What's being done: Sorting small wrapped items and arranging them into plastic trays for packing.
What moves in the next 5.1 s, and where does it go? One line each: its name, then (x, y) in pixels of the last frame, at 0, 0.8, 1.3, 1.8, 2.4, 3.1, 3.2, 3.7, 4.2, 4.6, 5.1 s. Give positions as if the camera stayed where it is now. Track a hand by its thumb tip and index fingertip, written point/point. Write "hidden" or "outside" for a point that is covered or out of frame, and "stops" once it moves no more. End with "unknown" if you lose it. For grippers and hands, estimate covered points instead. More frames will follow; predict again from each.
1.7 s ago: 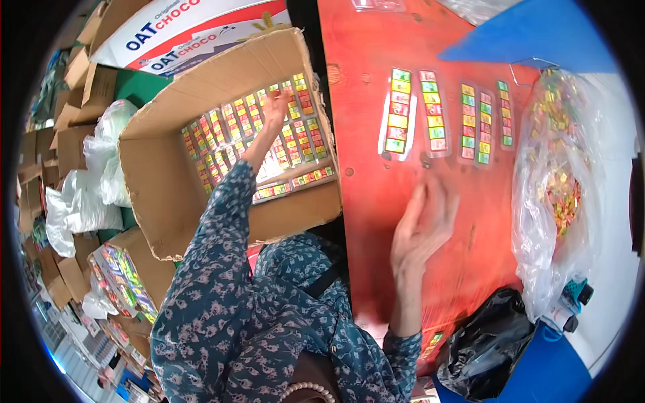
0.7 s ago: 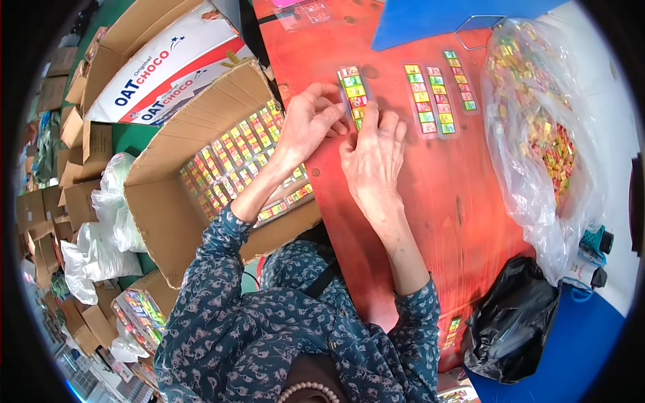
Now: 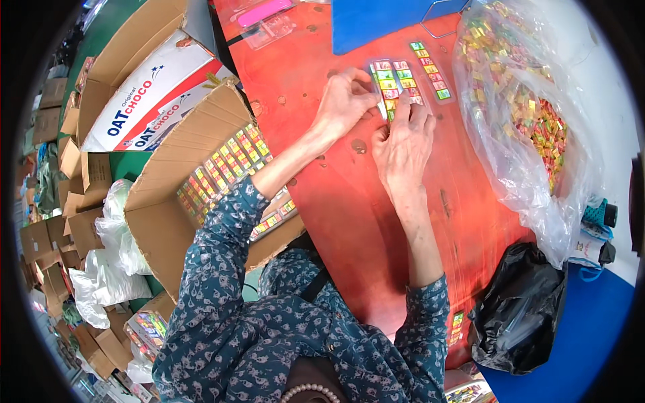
clear tray filled with candies: (384, 95) (376, 95) (407, 85) (421, 56) (417, 82) (431, 85) (431, 88) (439, 105) (417, 101) (355, 107) (245, 151)
left hand: (378, 96)/(370, 82) (375, 95)/(369, 96) (405, 84)/(398, 85) (422, 57)/(415, 58) (428, 72)/(413, 86) (430, 103)/(416, 76) (427, 105)/(421, 78) (430, 118)/(435, 96) (439, 120)/(446, 107) (341, 129)/(346, 108) (248, 139)/(243, 144)
right hand: (390, 130)/(409, 94) (375, 129)/(397, 96) (412, 112)/(427, 87) (428, 81)/(439, 63) (410, 113)/(433, 92) (382, 136)/(415, 106) (391, 145)/(403, 119) (479, 104)/(466, 103) (473, 105)/(463, 95) (441, 112)/(443, 98) (425, 115)/(428, 103)

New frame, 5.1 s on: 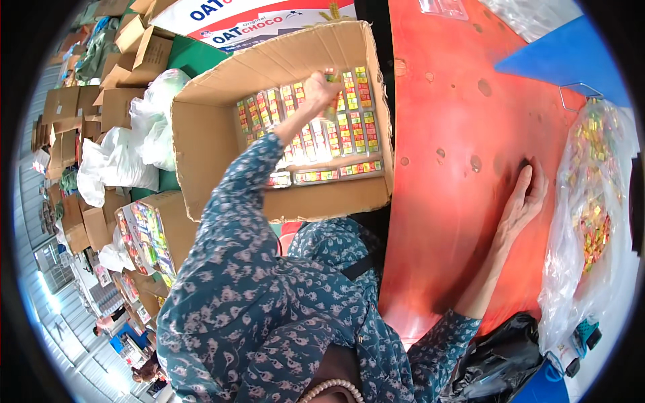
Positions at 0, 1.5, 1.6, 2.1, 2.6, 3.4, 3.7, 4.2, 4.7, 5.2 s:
clear tray filled with candies: (331, 95) (344, 89) (340, 89) (341, 88) hidden hidden hidden hidden hidden hidden
stack of empty clear trays: hidden hidden hidden hidden hidden (493, 399) (493, 399) (499, 386) (494, 397) (491, 304)
left hand: (340, 85)/(332, 87) (363, 103)/(342, 83) (353, 113)/(332, 75) (348, 117)/(339, 78) (329, 110)/(330, 77) (443, 120)/(451, 98) (454, 326)/(464, 328) (435, 335)/(441, 343) (448, 367)/(463, 359) (491, 299)/(488, 293)
right hand: (529, 167)/(534, 157) (524, 175)/(528, 166) (522, 172)/(526, 162) (524, 172)/(528, 162) (512, 168)/(516, 164) (472, 386)/(478, 385) (478, 402)/(481, 401) (493, 375)/(500, 386) (488, 393)/(500, 389) (463, 324)/(471, 319)

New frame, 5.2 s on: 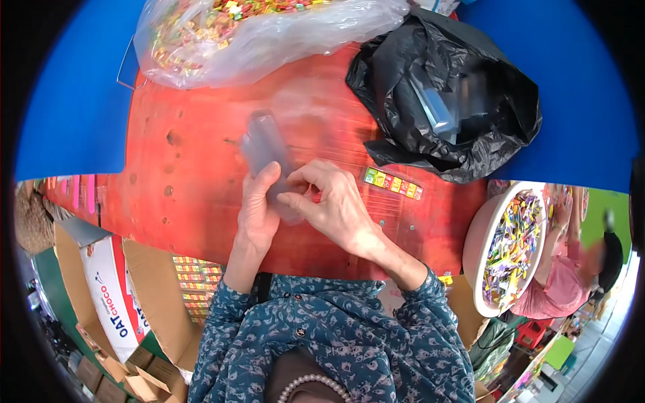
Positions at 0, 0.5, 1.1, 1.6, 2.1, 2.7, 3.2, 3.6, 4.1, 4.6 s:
stack of empty clear trays: (272, 166) (213, 191) (176, 201) (169, 203) (156, 201) (157, 174) (158, 203) (160, 220) (158, 227) (161, 239)
empty clear plastic tray: hidden hidden (160, 125) (160, 125) (168, 111) (174, 106) stops
empty clear plastic tray: hidden hidden hidden (155, 176) (165, 134) stops
empty clear plastic tray: hidden hidden hidden hidden hidden hidden (160, 194) (162, 162) stops
empty clear plastic tray: hidden hidden hidden hidden hidden hidden hidden hidden (159, 218) (155, 186)
left hand: (272, 164)/(286, 157) (218, 179)/(225, 170) (169, 190)/(178, 181) (156, 196)/(168, 189) (147, 189)/(154, 185) (150, 159)/(156, 158) (154, 191)/(163, 184) (150, 210)/(160, 203) (155, 220)/(166, 210) (153, 232)/(159, 225)
right hand: (290, 202)/(293, 188) (238, 197)/(240, 198) (182, 184)/(187, 176) (169, 182)/(174, 184) (175, 131)/(178, 120) (163, 150)/(165, 142) (166, 199)/(169, 201) (179, 171)/(179, 168) (163, 219)/(172, 225) (165, 211)/(174, 203)

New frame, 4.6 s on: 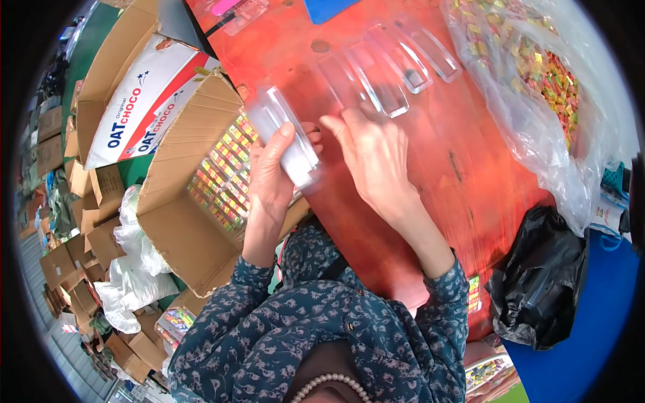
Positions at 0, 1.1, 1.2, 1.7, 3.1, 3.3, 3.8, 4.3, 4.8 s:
stack of empty clear trays: (285, 139) (249, 158) (253, 159) (351, 181) (384, 191) (387, 192) (367, 189) (381, 201) (334, 203)
left hand: (289, 126)/(294, 120) (239, 147)/(248, 140) (241, 147)/(251, 138) (366, 180)/(376, 172) (396, 186)/(400, 174) (400, 188)/(404, 177) (379, 187)/(384, 174) (392, 199)/(395, 186) (350, 194)/(351, 173)
right hand: (329, 125)/(345, 128) (317, 130)/(321, 129) (313, 128)/(321, 129) (372, 199)/(364, 203) (448, 186)/(451, 183) (426, 197)/(434, 190) (414, 212)/(420, 212) (391, 224)/(392, 214) (401, 211)/(404, 213)

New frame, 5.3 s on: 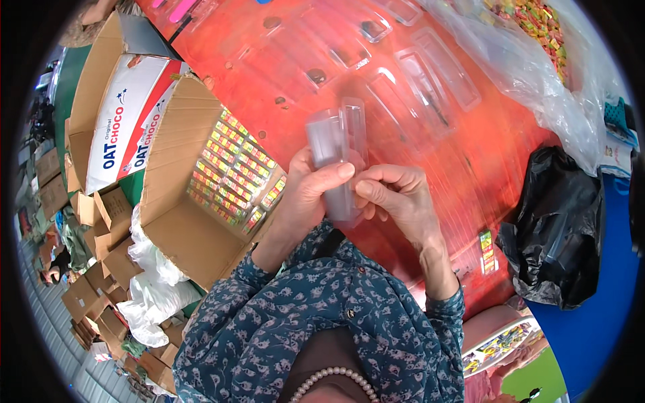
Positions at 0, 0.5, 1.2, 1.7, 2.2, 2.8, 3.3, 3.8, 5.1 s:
stack of empty clear trays: (334, 169) (317, 171) (296, 177) (310, 177) (296, 177) (402, 184) (407, 190) (419, 194) (403, 194)
empty clear plastic tray: (354, 141) (339, 152) (321, 165) (325, 148) (339, 137) stops
empty clear plastic tray: hidden hidden hidden hidden hidden hidden (496, 142) (503, 153) (503, 153)
left hand: (348, 166)/(350, 149) (330, 171)/(332, 147) (305, 165)/(304, 143) (324, 167)/(318, 145) (297, 172)/(299, 138) (414, 181)/(414, 152) (418, 175)/(422, 167) (430, 192)/(429, 164) (420, 195)/(418, 164)
right hand: (358, 187)/(352, 187) (341, 193)/(336, 194) (364, 169)/(370, 170) (346, 194)/(348, 184) (339, 201)/(347, 183) (423, 209)/(420, 207) (491, 169)/(494, 165) (433, 218)/(425, 218) (444, 226)/(450, 227)

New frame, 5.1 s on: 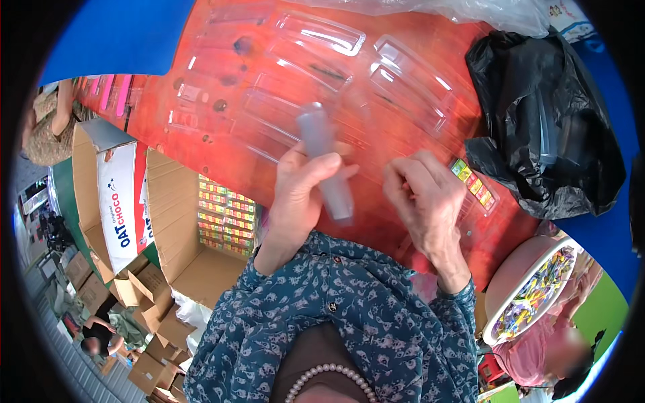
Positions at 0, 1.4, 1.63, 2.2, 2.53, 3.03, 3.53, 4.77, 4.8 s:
stack of empty clear trays: (326, 163) (299, 185) (314, 187) (324, 185) (326, 177) (436, 131) (562, 128) (555, 154) (555, 154)
empty clear plastic tray: (414, 70) (414, 70) (414, 70) (407, 78) (413, 82) (413, 82) (413, 82) hidden hidden
empty clear plastic tray: (375, 131) (389, 126) (389, 126) (389, 126) (389, 126) (389, 126) (389, 126) hidden hidden
left hand: (335, 156)/(335, 130) (305, 183)/(304, 150) (323, 189)/(319, 153) (334, 185)/(330, 151) (334, 172)/(333, 143) (375, 168)/(376, 117) (362, 0)/outside outside outside
right hand: (387, 177)/(392, 175) (381, 165)/(387, 140) (381, 161)/(387, 132) (384, 131)/(401, 97) (369, 168)/(386, 120) (443, 186)/(458, 150) (555, 135)/(569, 137) outside outside

